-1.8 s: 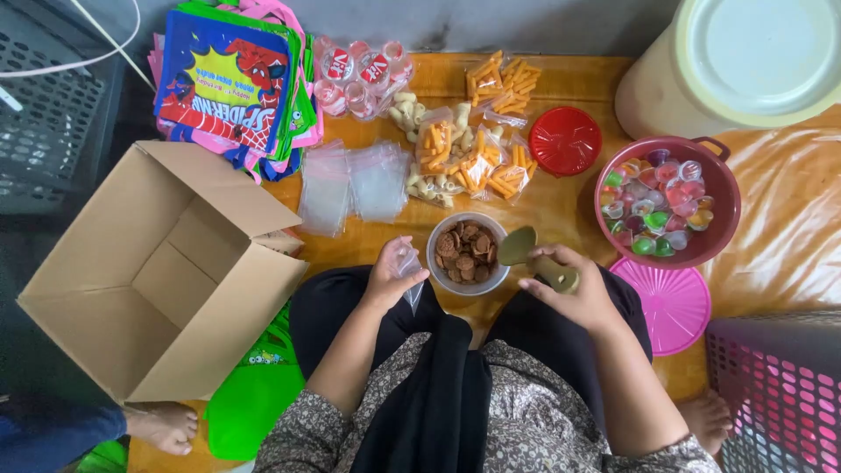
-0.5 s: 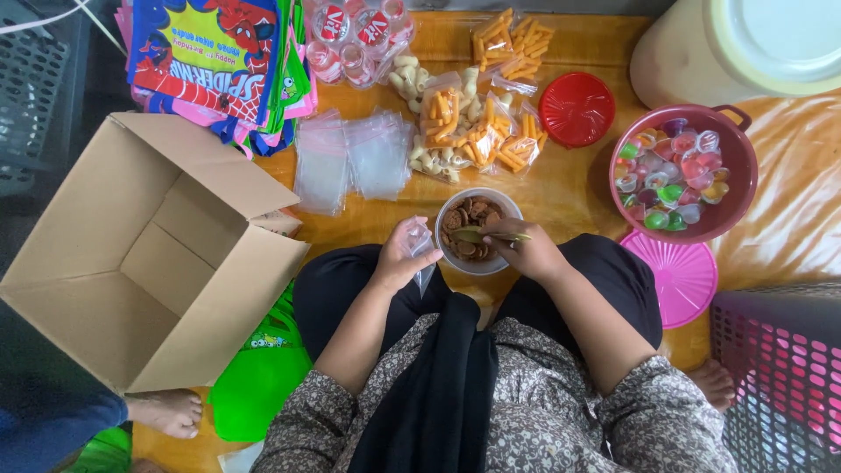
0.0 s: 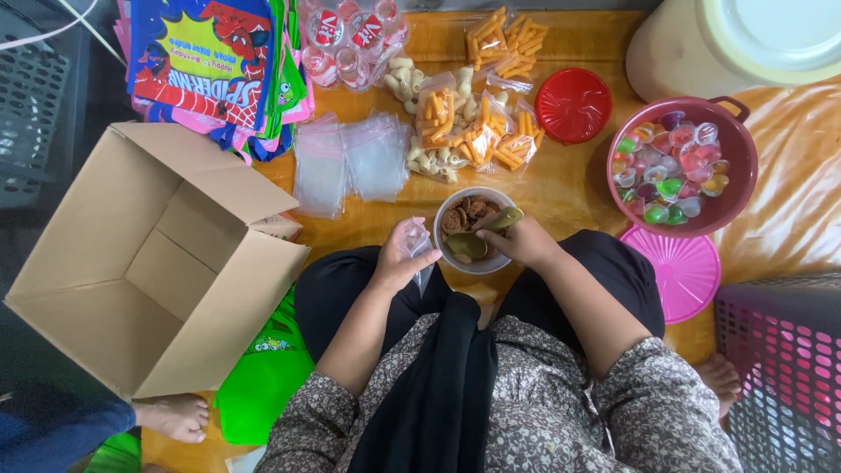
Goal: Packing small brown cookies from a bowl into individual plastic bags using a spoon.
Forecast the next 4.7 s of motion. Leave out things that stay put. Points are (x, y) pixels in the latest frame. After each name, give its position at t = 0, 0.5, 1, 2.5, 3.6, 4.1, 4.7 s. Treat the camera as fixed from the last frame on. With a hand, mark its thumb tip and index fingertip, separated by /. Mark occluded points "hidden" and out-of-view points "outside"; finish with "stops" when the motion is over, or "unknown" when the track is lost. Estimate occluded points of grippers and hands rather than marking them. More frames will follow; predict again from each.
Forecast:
olive green plastic spoon: (484, 233) (509, 221) (501, 237) (491, 225) (499, 221) (535, 208) (485, 226)
small clear plastic bag: (418, 250) (418, 242) (436, 235) (420, 230) stops
left hand: (443, 256)/(421, 219) (447, 256)/(421, 219) (462, 244)/(435, 212) (446, 238)/(421, 210) stops
right hand: (480, 237)/(480, 229) (511, 216)/(506, 212) (482, 235)/(482, 223) (492, 228)/(486, 219) (496, 214)/(497, 213) (531, 203)/(530, 199) (487, 229)/(484, 223)

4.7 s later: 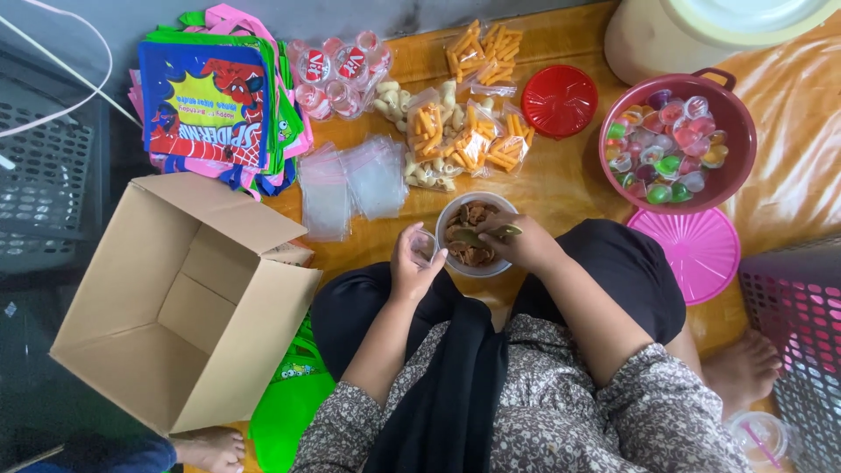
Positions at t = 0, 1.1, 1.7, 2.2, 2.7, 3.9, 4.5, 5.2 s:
olive green plastic spoon: (481, 235) (519, 212) (485, 230) (474, 235) (474, 227) (514, 232) (514, 219) (519, 229)
small clear plastic bag: (422, 247) (427, 249) (426, 248) (423, 246) (424, 246) (456, 264) (466, 268) (452, 261)
left hand: (447, 252)/(421, 224) (450, 255)/(426, 226) (449, 253)/(424, 225) (449, 252)/(422, 224) (448, 252)/(424, 224) (470, 269)/(460, 243) (480, 275)/(473, 249) (472, 271)/(459, 240)
right hand: (483, 238)/(480, 233) (517, 207)/(509, 204) (476, 229)/(471, 219) (471, 243)/(473, 234) (466, 224)/(468, 216) (512, 227)/(514, 225) (508, 213)/(507, 214) (511, 229)/(512, 224)

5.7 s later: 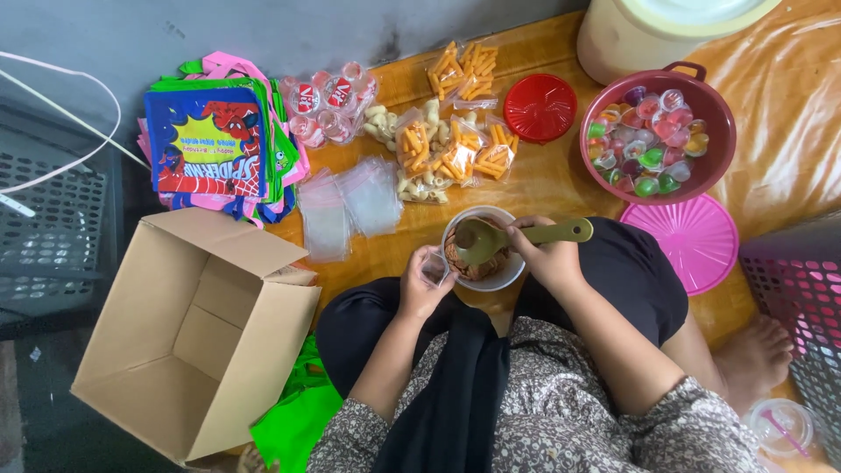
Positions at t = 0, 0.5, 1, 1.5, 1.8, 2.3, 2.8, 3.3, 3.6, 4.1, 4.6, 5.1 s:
olive green plastic spoon: (519, 236) (486, 252) (485, 250) (487, 247) (495, 242) (503, 240) (468, 268) (545, 211) (497, 219) (482, 233) (486, 222) (486, 222)
small clear plastic bag: (435, 269) (429, 267) (436, 273) (438, 275) (444, 277) (434, 270) (424, 268) (397, 281) (405, 265) (425, 268) (449, 277) (444, 270)
left hand: (457, 276)/(436, 251) (453, 273)/(432, 252) (462, 281)/(442, 255) (465, 284)/(446, 257) (467, 286)/(448, 260) (459, 279)/(439, 253) (458, 273)/(432, 248) (395, 275)/(386, 238) (382, 260)/(404, 249) (453, 284)/(432, 255) (448, 272)/(450, 266) (435, 270)/(435, 267)
right hand: (510, 234)/(511, 229) (478, 249)/(476, 242) (481, 245)/(487, 248) (485, 246)/(490, 246) (493, 239)/(494, 239) (500, 237)/(499, 235) (461, 269)/(454, 264) (554, 179)/(530, 194) (502, 190)/(484, 194) (495, 218)/(507, 193) (468, 271)/(469, 266) (461, 273)/(459, 265)

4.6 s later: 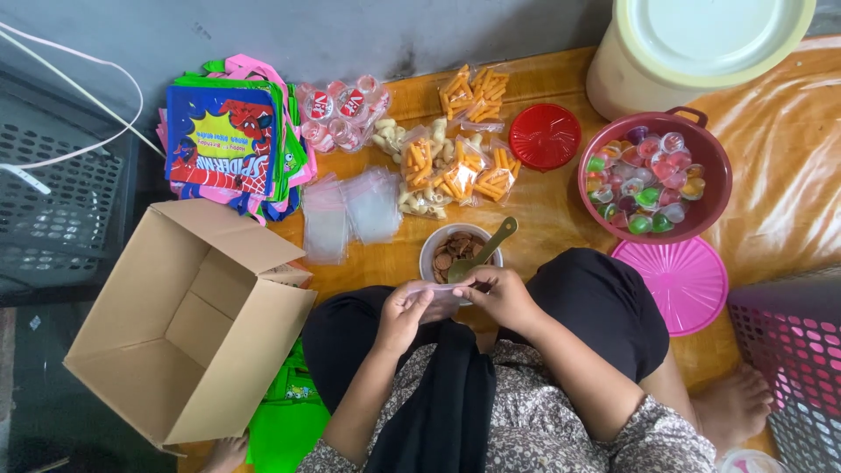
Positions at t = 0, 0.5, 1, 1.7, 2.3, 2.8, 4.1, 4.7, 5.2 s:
small clear plastic bag: (440, 298) (437, 290) (442, 293) (433, 295) (425, 180) (445, 159) stops
small clear plastic bag: hidden hidden hidden hidden hidden (372, 207) (432, 319) (429, 336) (418, 316)
left hand: (439, 293)/(442, 287) (427, 290)/(427, 287) (435, 297)/(435, 293) (413, 293)/(418, 294) (383, 245)/(381, 241) (392, 243)/(382, 226) (428, 317)/(419, 302) (430, 332)/(439, 307) (436, 331)/(429, 288)
right hand: (458, 294)/(460, 289) (450, 296)/(450, 288) (440, 295)/(442, 290) (445, 289)/(462, 286) (437, 185)/(434, 179) (521, 217)/(519, 211) (440, 311)/(445, 294) (429, 344)/(438, 348) (447, 318)/(466, 313)

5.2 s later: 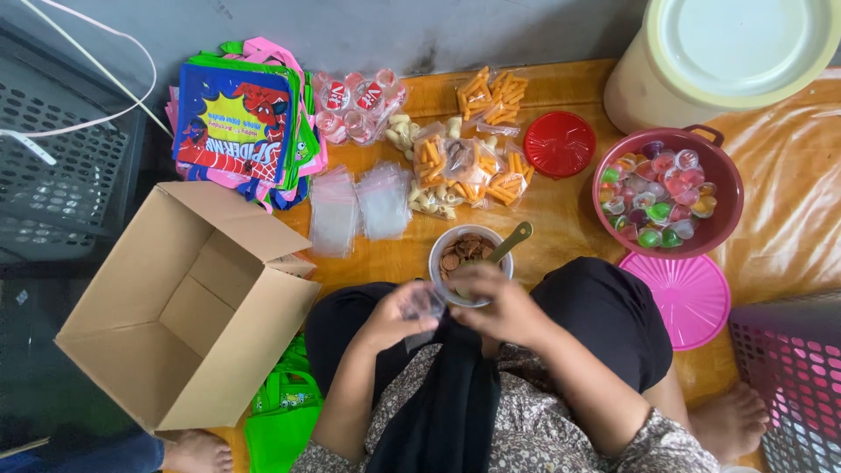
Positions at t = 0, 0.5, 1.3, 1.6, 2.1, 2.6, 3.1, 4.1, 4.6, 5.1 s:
olive green plastic spoon: (498, 254) (475, 267) (453, 267) (448, 260) (459, 271) (462, 267) (488, 258) (463, 274) stops
small clear plastic bag: (423, 313) (407, 282) (404, 283) (405, 284) (406, 285) (409, 285) (403, 269) stops
left hand: (440, 328)/(435, 286) (430, 275)/(415, 252) (431, 279)/(418, 255) (431, 280)/(419, 256) (430, 281)/(419, 257) (429, 282)/(417, 257) (423, 278)/(398, 247) (425, 279)/(402, 250) stops
right hand: (456, 316)/(476, 312) (475, 260)/(479, 254) (445, 270)/(451, 259) (436, 262)/(446, 253) (446, 263)/(454, 262) (463, 267)/(466, 264) (507, 250)/(503, 246) (463, 284)/(457, 275) (468, 284)/(461, 273) (456, 281)/(452, 275)

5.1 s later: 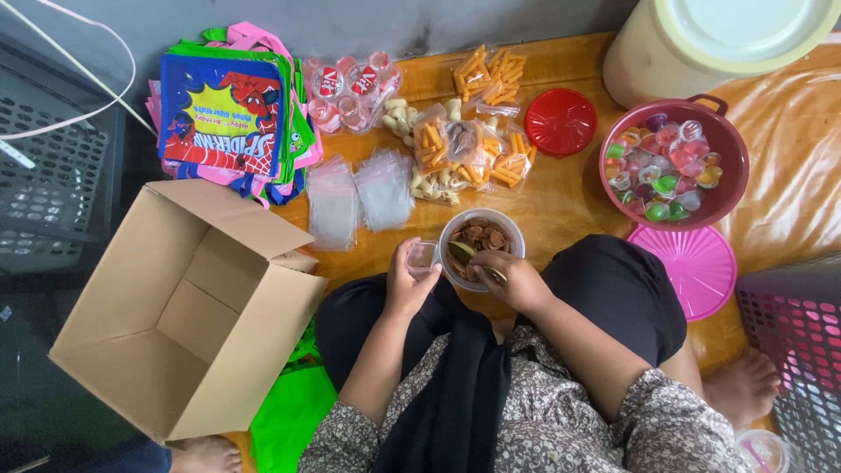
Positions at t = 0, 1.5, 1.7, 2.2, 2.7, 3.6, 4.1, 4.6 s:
olive green plastic spoon: (477, 261) (478, 247) (480, 245) (531, 219) (486, 252) (471, 241) (501, 238) (501, 244)
right hand: (476, 268)/(471, 262) (470, 244)/(488, 255) (472, 246)/(494, 258) (530, 212)/(525, 207) (477, 254)/(470, 244) (463, 246)/(478, 255) (501, 228)/(503, 227) (485, 242)/(481, 231)

